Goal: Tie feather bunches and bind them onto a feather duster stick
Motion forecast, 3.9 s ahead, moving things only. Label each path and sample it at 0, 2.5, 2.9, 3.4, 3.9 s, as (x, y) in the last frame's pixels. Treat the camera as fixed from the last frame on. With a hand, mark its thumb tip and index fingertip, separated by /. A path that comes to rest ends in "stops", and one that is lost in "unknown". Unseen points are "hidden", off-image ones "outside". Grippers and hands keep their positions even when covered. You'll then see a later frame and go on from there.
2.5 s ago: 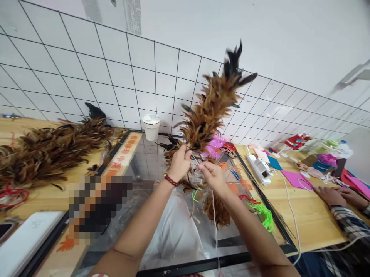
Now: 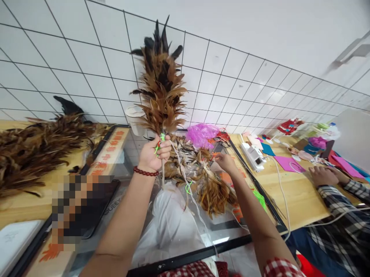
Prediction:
brown feather duster with black tip: (161, 88) (192, 106) (226, 139) (218, 160) (193, 75)
white binding string: (194, 202) (213, 197) (215, 199) (234, 186) (248, 188)
left hand: (162, 136)/(167, 139) (181, 146)/(177, 150) (192, 158)/(190, 157) (180, 167)/(178, 166) (145, 144)/(138, 144)
right hand: (217, 162)/(216, 160) (196, 151)/(194, 153) (191, 141)/(191, 142) (218, 139)/(221, 142) (275, 207)/(273, 216)

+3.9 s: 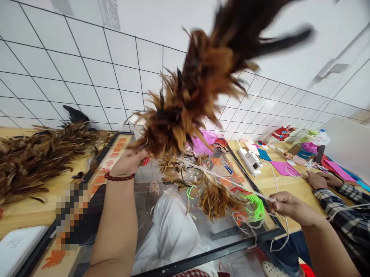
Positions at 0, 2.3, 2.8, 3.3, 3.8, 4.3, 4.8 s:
brown feather duster with black tip: (194, 88) (226, 141) (203, 113) (172, 76) (152, 74) (150, 80) (178, 92)
white binding string: (246, 190) (217, 199) (233, 195) (224, 180) (200, 202) stops
left hand: (150, 149)/(144, 149) (190, 161)/(190, 156) unknown
right hand: (270, 206)/(269, 216) (193, 147)/(192, 149) (214, 150)/(215, 153) (248, 190)/(249, 196) (243, 221)/(232, 220) (218, 166)/(220, 168) (214, 160)/(218, 162)

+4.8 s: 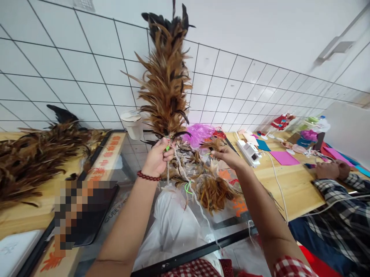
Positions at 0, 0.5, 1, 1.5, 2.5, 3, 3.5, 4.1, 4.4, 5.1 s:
brown feather duster with black tip: (166, 81) (185, 97) (182, 93) (193, 104) (237, 158) (209, 121) (181, 83) (158, 65) (145, 70) (153, 74)
white binding string: (197, 200) (197, 200) (196, 204) (212, 207) (209, 192) hidden hidden (194, 195) stops
small brown feather bunch: (213, 145) (189, 139) hidden hidden hidden hidden hidden hidden hidden hidden
left hand: (170, 136)/(170, 142) (181, 141)/(178, 149) (182, 143)/(176, 148) (185, 148)/(180, 153) (184, 152)/(177, 165) unknown
right hand: (211, 153)/(215, 155) (182, 146)/(182, 144) (181, 153)/(181, 152) (190, 156)/(190, 160) (193, 140)/(196, 142) unknown

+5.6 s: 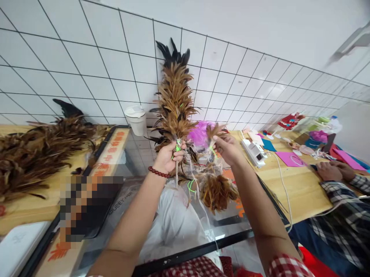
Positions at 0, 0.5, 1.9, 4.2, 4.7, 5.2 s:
brown feather duster with black tip: (175, 99) (184, 97) (205, 100) (113, 43) (103, 63) (124, 71)
white binding string: (199, 200) (199, 200) (216, 207) hidden hidden (200, 199)
small feather bunch with green tie: (214, 135) (190, 133) hidden hidden hidden hidden
left hand: (179, 142)/(184, 144) (186, 140)/(186, 147) (191, 150)/(187, 151) (134, 137)/(128, 143) (130, 132)/(128, 136) (137, 130)/(145, 127)
right hand: (212, 138)/(212, 140) (187, 138)/(192, 139) (196, 151)/(194, 155) unknown

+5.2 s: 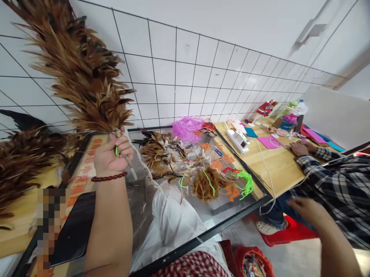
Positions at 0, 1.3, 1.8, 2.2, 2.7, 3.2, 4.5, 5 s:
brown feather duster with black tip: (84, 69) (147, 90) (150, 82) (160, 81) (174, 83) (191, 94) (227, 136) (188, 75)
white binding string: (157, 189) (157, 189) (157, 189) (157, 189) (157, 189) (157, 189) (217, 178) (222, 204)
small feather bunch with red tie: hidden (166, 129) (162, 130) (166, 132) (172, 136) (176, 134) hidden hidden
left hand: (113, 134)/(121, 129) (154, 138)/(152, 145) (159, 136)/(160, 144) (170, 140)/(166, 145) (173, 146)/(169, 153) (178, 147)/(178, 142) (175, 162)/(182, 155) (133, 150)/(130, 152)
right hand: (274, 185)/(274, 190) (162, 142)/(169, 144) (159, 140)/(166, 142) (164, 141)/(170, 142) (170, 145)/(162, 144) (164, 140)/(164, 141) (187, 136)/(188, 139) unknown

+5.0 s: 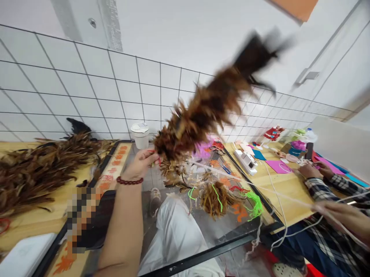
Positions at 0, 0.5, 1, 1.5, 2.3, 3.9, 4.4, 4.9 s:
brown feather duster with black tip: (208, 106) (186, 123) (158, 148) (162, 148) (181, 144) hidden (157, 144) (177, 149)
white binding string: (230, 217) (236, 252) (205, 273) (190, 231) (205, 241) hidden (226, 228) (196, 261)
left hand: (162, 156)/(158, 157) (177, 172)/(180, 174) (170, 217)/(171, 217) (164, 180)/(166, 186) (165, 185)/(161, 191) unknown

